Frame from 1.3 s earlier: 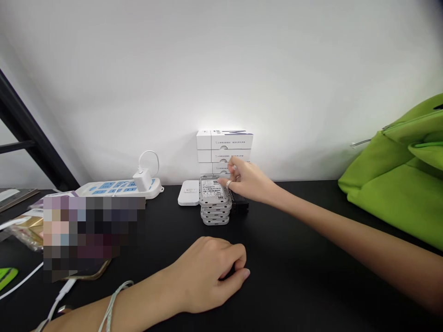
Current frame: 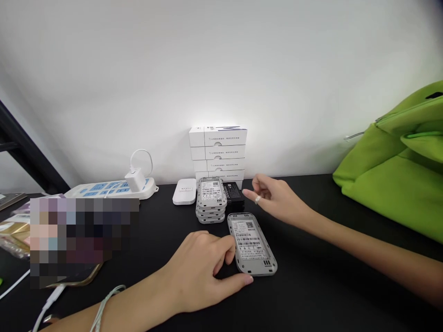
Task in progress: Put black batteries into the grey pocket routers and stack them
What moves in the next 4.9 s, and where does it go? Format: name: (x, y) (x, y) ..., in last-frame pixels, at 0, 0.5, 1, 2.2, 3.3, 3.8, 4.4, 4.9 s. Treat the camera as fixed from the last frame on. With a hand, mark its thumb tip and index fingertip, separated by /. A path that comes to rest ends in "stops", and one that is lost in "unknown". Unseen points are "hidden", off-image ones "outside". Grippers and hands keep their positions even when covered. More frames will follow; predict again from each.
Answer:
grey pocket router: (251, 243) (251, 243) (253, 247) (258, 197) (254, 195) stops
grey pocket router: (211, 193) (211, 193) (211, 193) (211, 193) (246, 243) (247, 242) (249, 243) (251, 242)
black 3000mAh battery: (233, 192) (240, 196) (250, 226) (257, 195) stops
black 3000mAh battery: hidden hidden (233, 194) (233, 194) (233, 194) (233, 195) (244, 228) (250, 238)
left hand: (249, 280)/(226, 268) (248, 277)/(227, 267) (247, 277)/(228, 268) (251, 283)/(228, 271) (252, 289)/(222, 273) (242, 272)/(223, 272) (242, 272)/(221, 272) (243, 276)/(223, 275)
right hand: (243, 196)/(261, 197) (242, 194)/(245, 182) (249, 229)/(247, 209) (263, 215)/(249, 184) (255, 242)/(275, 244) (234, 208)/(231, 189) (252, 251)/(241, 210) (258, 287)/(236, 223)

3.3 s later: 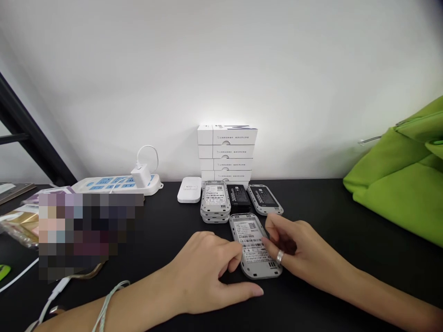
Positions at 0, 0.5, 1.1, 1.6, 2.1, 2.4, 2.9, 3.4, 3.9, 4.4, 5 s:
grey pocket router: (254, 245) (255, 245) (257, 246) (258, 246) (298, 203) (293, 201) stops
grey pocket router: (215, 196) (215, 196) (215, 196) (215, 196) (215, 196) (215, 196) (215, 196) (245, 220) (252, 242) stops
black 3000mAh battery: (238, 195) (240, 195) (253, 230) (258, 241) (297, 200) (292, 198) stops
black 3000mAh battery: hidden hidden (239, 196) (239, 196) (239, 196) (239, 196) (239, 196) (239, 196) (239, 196) (239, 199) (250, 229)
left hand: (260, 294)/(228, 275) (249, 276)/(229, 274) (249, 275)/(228, 274) (250, 279)/(229, 277) (254, 274)/(231, 276) (256, 276)/(231, 275) (254, 277)/(229, 277) (254, 277)/(224, 281) (250, 274)/(222, 275) stops
right hand: (262, 245)/(284, 248) (241, 208)/(238, 189) (260, 255)/(249, 211) (266, 292)/(243, 224) (308, 229)/(281, 185) (298, 218)/(284, 193) (241, 202)/(250, 199) (253, 218)/(276, 215) (260, 239)/(278, 240) (239, 212)/(239, 193) (257, 250)/(249, 211)

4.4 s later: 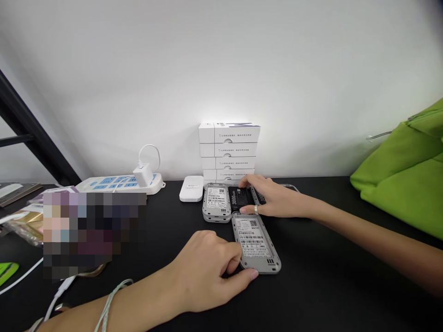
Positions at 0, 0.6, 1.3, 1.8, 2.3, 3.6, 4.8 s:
grey pocket router: (255, 243) (256, 245) (272, 262) (325, 252) (335, 261) stops
grey pocket router: (217, 199) (217, 199) (217, 199) (217, 199) (217, 199) (259, 248) (261, 252)
black 3000mAh battery: (242, 198) (252, 229) (273, 257) (326, 248) (330, 253) stops
black 3000mAh battery: hidden (241, 198) (241, 198) (241, 198) (241, 198) (241, 198) (256, 228)
left hand: (252, 273)/(224, 276) (251, 273)/(224, 275) (253, 266)/(228, 276) (251, 266)/(227, 275) (252, 264)/(229, 276) (260, 286)/(225, 274) (258, 286)/(225, 274)
right hand: (241, 211)/(241, 192) (259, 250)/(251, 210) (289, 317)/(250, 234) (343, 289)/(306, 231) (317, 312)/(277, 245) (281, 297)/(249, 214) (263, 258)/(245, 202)

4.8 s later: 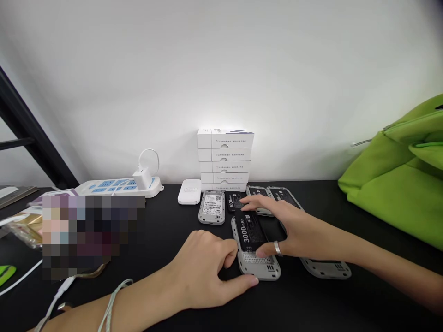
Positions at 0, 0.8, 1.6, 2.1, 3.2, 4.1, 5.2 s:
grey pocket router: (255, 250) (245, 236) (257, 247) (257, 245) (266, 252) (287, 247) (287, 247)
grey pocket router: (212, 207) (212, 207) (212, 207) (212, 207) (212, 207) (213, 210) (246, 250)
black 3000mAh battery: (251, 228) (267, 281) (259, 225) (257, 235) (265, 247) (286, 239) (286, 239)
left hand: (252, 282)/(222, 271) (237, 268)/(223, 270) (249, 274)/(223, 268) (250, 276)/(225, 270) (239, 246)/(221, 268) (241, 251)/(221, 269) (261, 301)/(222, 266)
right hand: (257, 255)/(241, 203) (249, 264)/(244, 232) (250, 212)/(256, 195) (243, 218)/(259, 206) (278, 294)/(242, 236) (208, 231)/(204, 198) (244, 217)/(234, 194)

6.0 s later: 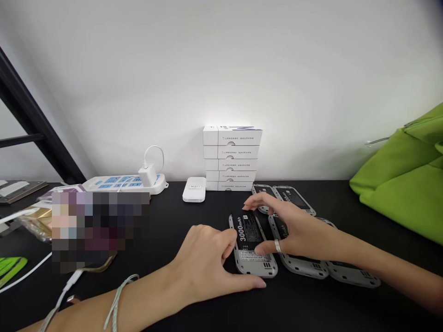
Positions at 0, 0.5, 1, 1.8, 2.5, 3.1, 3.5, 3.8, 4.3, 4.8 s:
grey pocket router: (299, 254) (299, 254) (299, 254) (299, 254) (299, 254) (293, 246) (256, 249) (241, 232) (226, 204) (225, 203)
grey pocket router: (253, 247) (247, 241) (258, 227) (298, 194) stops
black 3000mAh battery: (296, 241) (296, 241) (296, 241) (296, 241) (294, 242) (293, 242) (255, 242) (250, 226) (248, 206) (245, 199)
black 3000mAh battery: (249, 231) (248, 238) (258, 222) (297, 192) stops
left hand: (264, 285)/(221, 259) (267, 284)/(221, 260) (258, 253)/(221, 260) (237, 250)/(224, 261) (239, 251)/(226, 260) (264, 282)/(244, 248) (264, 296)/(248, 218) (249, 263)/(228, 205) (220, 218)/(225, 211) (221, 218)/(225, 203)
right hand: (255, 251)/(246, 209) (262, 274)/(237, 220) (267, 254)/(250, 204) (254, 280)/(262, 292) (268, 282)/(268, 262) (305, 292)/(262, 220) (245, 265)/(248, 230) (241, 240)/(250, 213) (247, 216)/(242, 199) (257, 218)/(254, 194)

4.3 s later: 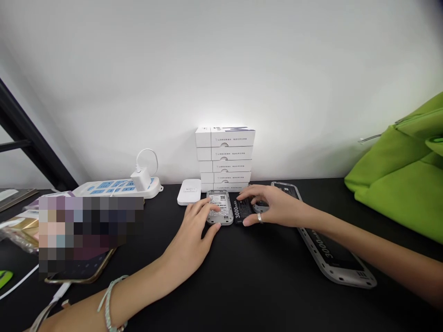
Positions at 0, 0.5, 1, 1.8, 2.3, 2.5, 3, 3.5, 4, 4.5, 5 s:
grey pocket router: (262, 198) (262, 197) (267, 226) (222, 217) (218, 204) (218, 204) (218, 202) (218, 202) (218, 202) hidden hidden
grey pocket router: (287, 191) (287, 191) (287, 191) (287, 191) (287, 191) (287, 191) (285, 201) (269, 283) (243, 240) (222, 203) (222, 199)
black 3000mAh battery: (261, 195) (262, 196) (268, 222) (241, 193) (238, 200) (238, 199) (238, 199) (238, 199) (238, 199) hidden hidden
black 3000mAh battery: (286, 191) (286, 191) (286, 191) (286, 191) (286, 191) (285, 193) (284, 197) (265, 273) (255, 239) (244, 198) (239, 197)
left hand: (215, 222)/(220, 214) (215, 222)/(220, 206) (252, 283)/(250, 228) (234, 241)/(211, 194) (219, 218)/(212, 192) (219, 217)/(212, 190) (234, 240)/(239, 203) outside/(251, 228) (248, 275)/(225, 210) (222, 217)/(216, 192) (221, 216)/(214, 187)
right hand: (242, 219)/(237, 202) (252, 220)/(249, 196) (277, 265)/(260, 215) (243, 199)/(249, 187) (237, 208)/(232, 196) (254, 214)/(241, 185) (282, 229)/(266, 192) (252, 307)/(251, 258) (257, 250)/(252, 217) (241, 205)/(240, 194) (270, 214)/(258, 189)

